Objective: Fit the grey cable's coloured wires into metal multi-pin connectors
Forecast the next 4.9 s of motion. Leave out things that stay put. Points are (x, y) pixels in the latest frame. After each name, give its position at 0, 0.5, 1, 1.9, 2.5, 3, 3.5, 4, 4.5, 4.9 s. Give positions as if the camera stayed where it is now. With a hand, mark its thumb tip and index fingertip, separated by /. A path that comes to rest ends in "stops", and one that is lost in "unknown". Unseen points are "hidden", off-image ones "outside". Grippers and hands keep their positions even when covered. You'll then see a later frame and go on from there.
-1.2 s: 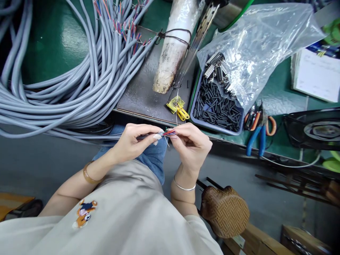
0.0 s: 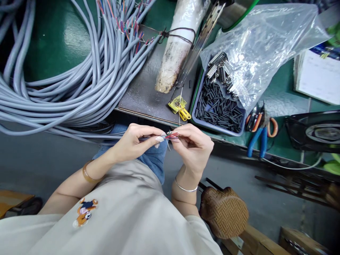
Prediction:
left hand: (164, 139)/(167, 140) (164, 138)/(166, 139) (164, 136)/(164, 139) (164, 139)/(165, 141) (164, 142)/(166, 143) (165, 144)/(167, 145) (166, 145)/(166, 148) (166, 146)/(162, 146) stops
right hand: (169, 134)/(168, 135) (170, 135)/(169, 134) (171, 140)/(169, 138) (173, 137)/(172, 134) (170, 137)/(168, 135) (170, 139)/(167, 137) (171, 141)/(166, 140) (170, 137)/(168, 138) (170, 141)/(168, 141) (169, 140)/(166, 140)

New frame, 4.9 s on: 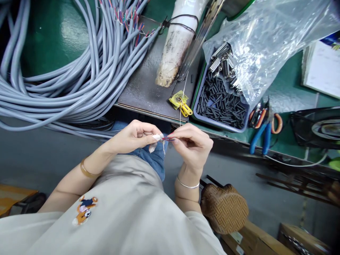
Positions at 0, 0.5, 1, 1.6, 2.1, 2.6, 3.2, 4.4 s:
left hand: (166, 139)/(162, 144) (165, 135)/(160, 140) (166, 137)/(159, 139) (169, 134)/(168, 137) (168, 133)/(164, 140) (165, 129)/(160, 136) (171, 128)/(162, 134) (167, 136)/(161, 142)
right hand: (169, 136)/(166, 136) (169, 133)/(168, 133) (169, 132)/(169, 133) (170, 130)/(170, 132) (185, 128)/(177, 127) (166, 132)/(168, 142) (186, 133)/(181, 132) (262, 69)/(259, 70)

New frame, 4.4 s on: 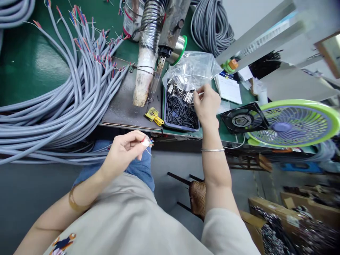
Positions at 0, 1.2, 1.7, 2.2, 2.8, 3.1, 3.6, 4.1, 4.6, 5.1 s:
grey cable with coloured wires: (133, 145) (138, 140) (137, 140) (133, 132) (134, 130) (135, 132) (135, 125) (135, 120) stops
metal multi-pin connector: hidden (172, 148) (153, 137) (151, 128) (155, 123) (155, 126) (150, 120) (151, 117) stops
thin silver solder wire: (161, 113) (161, 113) (161, 113) (158, 107) (160, 106) (159, 106) (158, 106) stops
left hand: (150, 142)/(147, 148) (155, 141)/(149, 142) (152, 139)/(148, 142) (147, 130)/(144, 133) (150, 127)/(145, 132) (149, 130)/(146, 135) (148, 124)/(145, 127) (149, 118)/(145, 123) stops
right hand: (198, 92)/(196, 92) (172, 139)/(176, 141) (155, 132)/(160, 136) (154, 133)/(156, 136) (160, 130)/(161, 130) (158, 131)/(163, 132) (154, 127)/(156, 129) (155, 124)/(158, 126) stops

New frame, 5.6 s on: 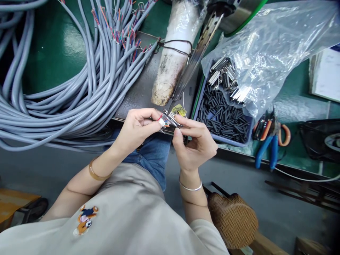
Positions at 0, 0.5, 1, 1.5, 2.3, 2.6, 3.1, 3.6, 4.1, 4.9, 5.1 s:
thin silver solder wire: (183, 101) (183, 102) (184, 101) (183, 100) (184, 99) (194, 100) (186, 99) (188, 99) (187, 99) (183, 99) (185, 99)
right hand: (174, 129)/(175, 133) (175, 128)/(178, 131) (173, 127)/(174, 131) (171, 124)/(173, 127) (174, 125)/(174, 126) (208, 133)/(223, 126) (171, 125)/(173, 126) (170, 128)/(171, 133) (171, 127)/(173, 130) (170, 123)/(171, 124) (169, 125)/(171, 127)

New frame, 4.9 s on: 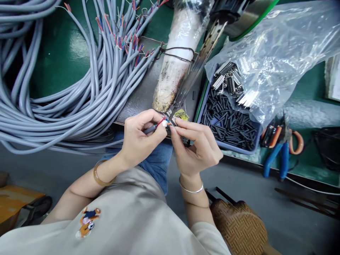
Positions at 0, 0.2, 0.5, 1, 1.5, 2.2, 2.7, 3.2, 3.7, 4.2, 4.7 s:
grey cable with coloured wires: (150, 129) (150, 130) (150, 133) (147, 130) (149, 127) (150, 129) (150, 129) (148, 128) (149, 130) (146, 135) (144, 143)
metal multi-pin connector: (171, 120) (170, 121) (169, 123) (168, 125) (169, 122) (170, 120) (170, 121) (169, 121) (168, 121) (166, 128) (165, 133)
thin silver solder wire: (185, 106) (186, 105) (191, 105) (191, 104) (191, 103) (189, 104) (191, 103) (188, 103) (188, 104) (188, 108) (198, 122)
left hand: (166, 124)/(163, 130) (166, 125)/(162, 132) (167, 130)/(162, 133) (165, 132)/(157, 134) (165, 126)/(159, 129) (166, 126)/(161, 130) (165, 127)/(159, 130) (166, 123)/(159, 128) (164, 127)/(158, 130) (167, 137)/(159, 137) (160, 138)/(154, 137)
right hand: (171, 129)/(172, 130) (170, 131)/(172, 134) (172, 133)/(174, 138) unknown

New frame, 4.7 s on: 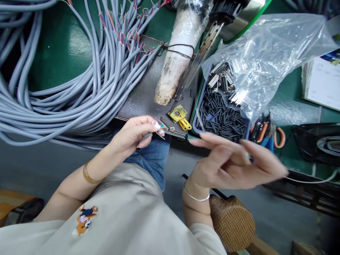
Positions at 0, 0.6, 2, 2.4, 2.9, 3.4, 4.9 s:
grey cable with coloured wires: (146, 135) (148, 123) (152, 122) (151, 119) (150, 119) (154, 138) (148, 134)
metal multi-pin connector: (167, 125) (167, 116) (170, 113) (169, 113) (169, 115) (181, 131) (170, 125)
thin silver solder wire: (198, 113) (192, 103) (189, 98) (188, 98) (190, 96) (193, 102) (193, 103)
left hand: (162, 130)/(156, 130) (169, 120)/(157, 122) (171, 117)/(162, 118) (171, 117)/(160, 118) (169, 119)/(159, 118) (170, 141)/(173, 136) (163, 140)/(161, 132)
right hand: (213, 142)/(250, 138) (173, 130)/(173, 134) (173, 123)/(175, 126) (172, 123)/(175, 127) (170, 125)/(172, 130) (179, 134)/(183, 140) (174, 136)/(173, 139)

